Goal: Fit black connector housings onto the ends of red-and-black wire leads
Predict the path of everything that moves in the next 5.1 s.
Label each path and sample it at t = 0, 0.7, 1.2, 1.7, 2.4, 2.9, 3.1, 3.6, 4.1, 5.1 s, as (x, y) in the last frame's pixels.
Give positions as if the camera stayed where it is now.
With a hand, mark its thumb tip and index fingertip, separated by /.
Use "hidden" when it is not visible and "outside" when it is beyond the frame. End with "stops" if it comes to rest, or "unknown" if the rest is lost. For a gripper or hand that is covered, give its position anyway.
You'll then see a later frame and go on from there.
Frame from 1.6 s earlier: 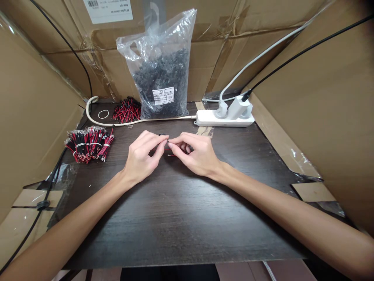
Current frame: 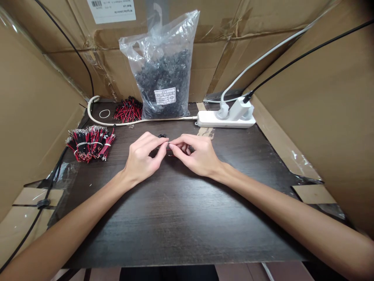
thin wire lead with metal terminal: (169, 142) (169, 141) (169, 140) (169, 143) (169, 141) (169, 142) (168, 142) (169, 140) (169, 142) (175, 131)
left hand: (167, 145)/(172, 143) (165, 140)/(171, 141) (166, 143)/(169, 143) (167, 145)/(166, 146) (168, 143)/(165, 144) (167, 144)/(165, 145) (167, 145)/(164, 146) (169, 143)/(165, 144) (168, 145)/(165, 145) (153, 138)/(158, 134)
right hand: (173, 146)/(169, 150) (173, 142)/(171, 146) (173, 142)/(170, 146) (172, 143)/(170, 147) (173, 141)/(170, 145) (173, 141)/(169, 146) (173, 141)/(170, 146) (173, 139)/(170, 144) (172, 141)/(169, 146) (176, 131)/(174, 135)

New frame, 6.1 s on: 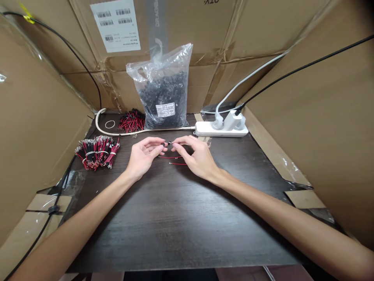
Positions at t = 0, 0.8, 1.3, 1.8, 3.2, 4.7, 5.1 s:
left hand: (166, 147)/(164, 142) (166, 147)/(163, 139) (168, 148)/(164, 143) (167, 149)/(164, 142) (171, 154)/(164, 144) (169, 149)/(167, 144) (170, 149)/(169, 145)

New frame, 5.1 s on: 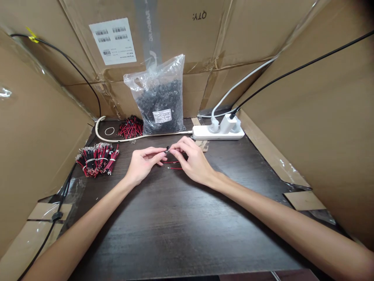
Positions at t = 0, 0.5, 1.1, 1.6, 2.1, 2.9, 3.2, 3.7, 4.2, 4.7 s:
thin wire lead with metal terminal: (168, 151) (168, 151) (167, 154) (168, 155) (168, 156) (168, 150) (174, 143) stops
left hand: (168, 155)/(167, 151) (168, 158)/(165, 150) (168, 158)/(164, 151) (170, 159)/(166, 155) (170, 161)/(166, 157) (166, 155)/(161, 153) (166, 159)/(170, 149) (165, 161)/(174, 144) stops
right hand: (173, 150)/(170, 154) (172, 152)/(168, 155) (170, 154)/(168, 156) (170, 156)/(168, 159) (170, 158)/(169, 161) (172, 150)/(172, 153) (174, 144)/(175, 145) (173, 146)/(173, 145) stops

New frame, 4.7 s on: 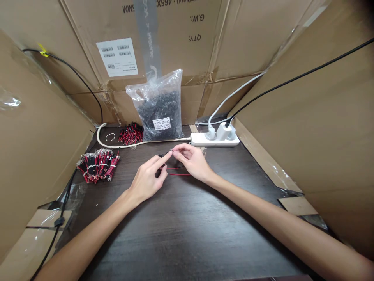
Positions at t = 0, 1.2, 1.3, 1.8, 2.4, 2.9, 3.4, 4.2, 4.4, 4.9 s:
thin wire lead with metal terminal: (173, 151) (167, 156) (167, 157) (166, 161) stops
left hand: (165, 166)/(172, 152) (162, 159)/(165, 160) (163, 160)/(166, 160) (163, 163)/(165, 164) (161, 162)/(165, 162) (163, 162)/(165, 159) (164, 164)/(165, 165) stops
right hand: (171, 153)/(172, 152) (169, 157)/(169, 159) (169, 158)/(168, 160) (168, 161)/(166, 165) (168, 161)/(164, 164) (168, 159)/(166, 162) stops

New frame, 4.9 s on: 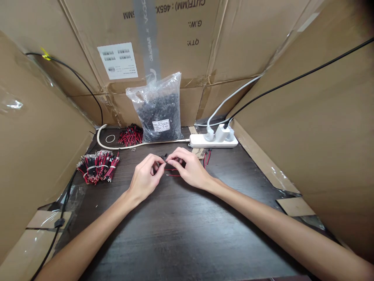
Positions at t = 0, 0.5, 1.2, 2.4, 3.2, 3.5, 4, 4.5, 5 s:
left hand: (164, 165)/(164, 165) (163, 165)/(165, 167) (163, 165)/(165, 167) (164, 164)/(167, 161) (165, 163)/(161, 156) (165, 164)/(161, 156) (166, 165)/(165, 161) (167, 165)/(162, 154) (167, 166)/(162, 158)

